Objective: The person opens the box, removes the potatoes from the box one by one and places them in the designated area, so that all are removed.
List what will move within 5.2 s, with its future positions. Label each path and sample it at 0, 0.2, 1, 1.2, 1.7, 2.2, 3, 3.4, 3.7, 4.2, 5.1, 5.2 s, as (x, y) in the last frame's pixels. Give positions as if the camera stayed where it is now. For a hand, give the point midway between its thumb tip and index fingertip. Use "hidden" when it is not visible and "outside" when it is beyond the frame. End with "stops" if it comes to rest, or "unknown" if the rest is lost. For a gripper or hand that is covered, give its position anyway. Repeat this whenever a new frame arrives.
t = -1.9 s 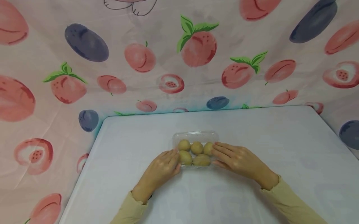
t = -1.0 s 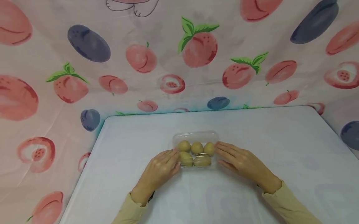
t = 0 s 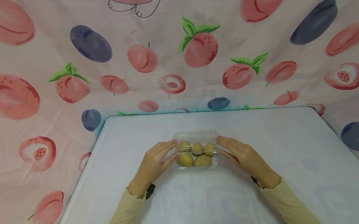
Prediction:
clear plastic box lid: (196, 141) (196, 139) (196, 134) (196, 132) (195, 130) (195, 127) (195, 124) stops
left hand: (178, 149) (177, 145) (175, 136) (175, 133) (175, 127) (175, 122) (169, 124) (169, 132) (171, 137) (172, 142) (177, 148) (177, 149)
right hand: (219, 147) (219, 144) (217, 136) (217, 135) (216, 129) (217, 122) (218, 117) (218, 122) (216, 128) (211, 137) (206, 145) (206, 146)

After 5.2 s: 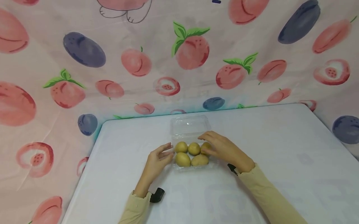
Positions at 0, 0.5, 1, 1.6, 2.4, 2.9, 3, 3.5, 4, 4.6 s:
small yellow potato: (206, 148) (206, 148) (206, 149) (205, 149) (205, 149) (205, 148) (204, 147) (203, 143) (208, 138) (217, 134)
right hand: (202, 145) (202, 147) (205, 151) (205, 151) (205, 151) (204, 149) (203, 149) (201, 145) (207, 142) (215, 136)

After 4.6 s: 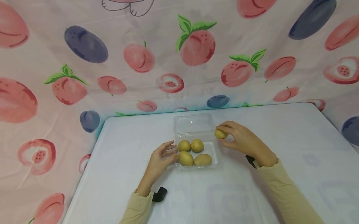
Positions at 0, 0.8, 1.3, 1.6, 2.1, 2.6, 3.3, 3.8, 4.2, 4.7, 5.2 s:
small yellow potato: (221, 133) (231, 131) (235, 131) stops
right hand: (219, 135) (229, 133) (233, 133) (234, 132) (233, 133) (233, 132) (231, 131) (221, 134) (214, 138) (208, 141) (204, 144)

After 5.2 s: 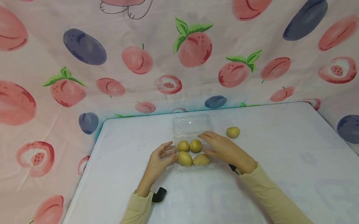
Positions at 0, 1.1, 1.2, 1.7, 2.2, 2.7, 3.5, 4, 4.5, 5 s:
small yellow potato: (196, 146) (195, 146) (195, 146) (196, 147) (196, 147) (201, 144) (214, 138) (225, 136) (234, 138) (239, 140)
right hand: (202, 144) (196, 147) (196, 147) (195, 147) (196, 147) (201, 146) (215, 139) (225, 139) (235, 140) (238, 142)

